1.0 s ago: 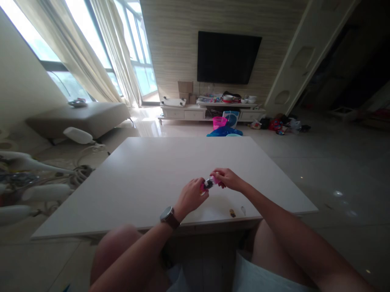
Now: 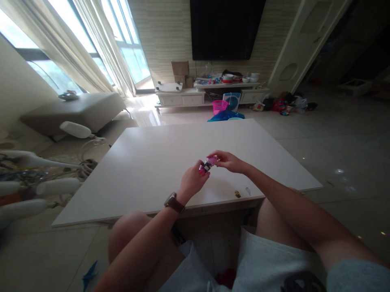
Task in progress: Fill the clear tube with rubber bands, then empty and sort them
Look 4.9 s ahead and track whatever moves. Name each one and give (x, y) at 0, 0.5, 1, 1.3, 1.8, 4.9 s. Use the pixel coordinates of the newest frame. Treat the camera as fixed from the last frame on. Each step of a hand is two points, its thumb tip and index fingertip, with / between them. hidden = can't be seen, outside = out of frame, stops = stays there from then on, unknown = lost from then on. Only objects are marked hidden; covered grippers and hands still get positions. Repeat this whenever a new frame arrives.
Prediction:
clear tube of colorful rubber bands: (205, 169) (207, 167) (208, 166) (209, 167) (212, 165) (214, 150)
pink tube cap: (212, 161) (215, 159) (215, 158) (217, 159) (218, 156) (217, 142)
left hand: (207, 173)/(205, 167) (210, 172)/(208, 165) (211, 172)/(208, 165) (211, 173)/(209, 166) (214, 171)/(212, 165) (194, 157)/(191, 168)
right hand: (213, 162)/(208, 157) (217, 160)/(211, 156) (217, 154)/(221, 164) (218, 161)/(212, 158) (217, 162)/(213, 157) (210, 153)/(211, 142)

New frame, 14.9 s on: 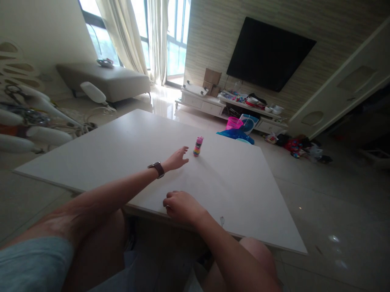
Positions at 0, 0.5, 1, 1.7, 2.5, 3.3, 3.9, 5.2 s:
clear tube of colorful rubber bands: (197, 148) (197, 149) (191, 158) (181, 167) (183, 168) (179, 168) (179, 170) (183, 169)
pink tube cap: (200, 140) (200, 141) (193, 145) (179, 152) (182, 154) (179, 152) (177, 154) (185, 153)
left hand: (188, 159)/(189, 149) (200, 145)/(202, 139) (197, 149)/(193, 146) (183, 153)/(184, 153) (184, 154)/(187, 154) (183, 153)/(183, 154) (183, 157)/(180, 158) (183, 155)/(184, 149)
right hand: (169, 208)/(167, 210) (167, 202)/(166, 204) (181, 172)/(180, 171) (172, 176)/(177, 170) (174, 175)/(179, 172) (168, 173)/(174, 171) (168, 176)/(175, 173) (172, 172)/(179, 172)

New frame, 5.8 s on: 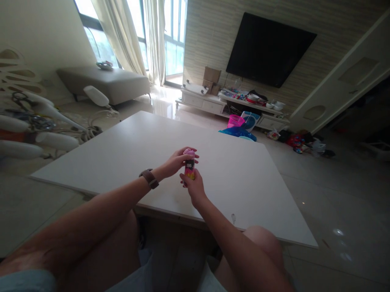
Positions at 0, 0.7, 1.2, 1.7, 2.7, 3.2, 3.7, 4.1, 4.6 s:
pink tube cap: (190, 153) (186, 150) (181, 151) (176, 146) hidden hidden (188, 179) hidden hidden
left hand: (195, 156)/(196, 152) (194, 154)/(191, 148) (194, 153)/(187, 154) (190, 147)/(182, 147) unknown
right hand: (180, 174)/(187, 173) (182, 173)/(187, 172) (180, 175)/(188, 170) (179, 177)/(189, 171) (187, 174)/(195, 168) (186, 175)/(193, 168) (189, 174)/(197, 168) (187, 175)/(196, 167) (186, 191)/(182, 184)

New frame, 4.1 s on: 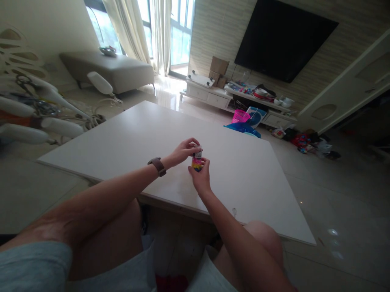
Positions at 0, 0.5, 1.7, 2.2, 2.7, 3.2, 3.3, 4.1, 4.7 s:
clear tube of colorful rubber bands: (197, 160) (189, 160) (189, 160) (196, 159) (203, 153) (201, 153) (207, 147) (205, 150) (203, 152)
pink tube cap: hidden hidden (211, 162) (221, 164) (234, 167) stops
left hand: (202, 150)/(199, 147) (197, 144)/(193, 145) (196, 145)/(193, 147) (191, 146)/(194, 145) (193, 157)/(192, 152) (193, 154)/(199, 157) (194, 156)/(200, 158) (195, 159)/(198, 156) (194, 157)/(195, 156)
right hand: (190, 167)/(199, 160) (188, 183)/(185, 176) (208, 170)/(207, 164) (223, 163)/(224, 161) (200, 153)/(206, 148) (198, 152)/(204, 149) (203, 148)/(208, 144) (200, 150)/(205, 147) (199, 152)/(205, 147)

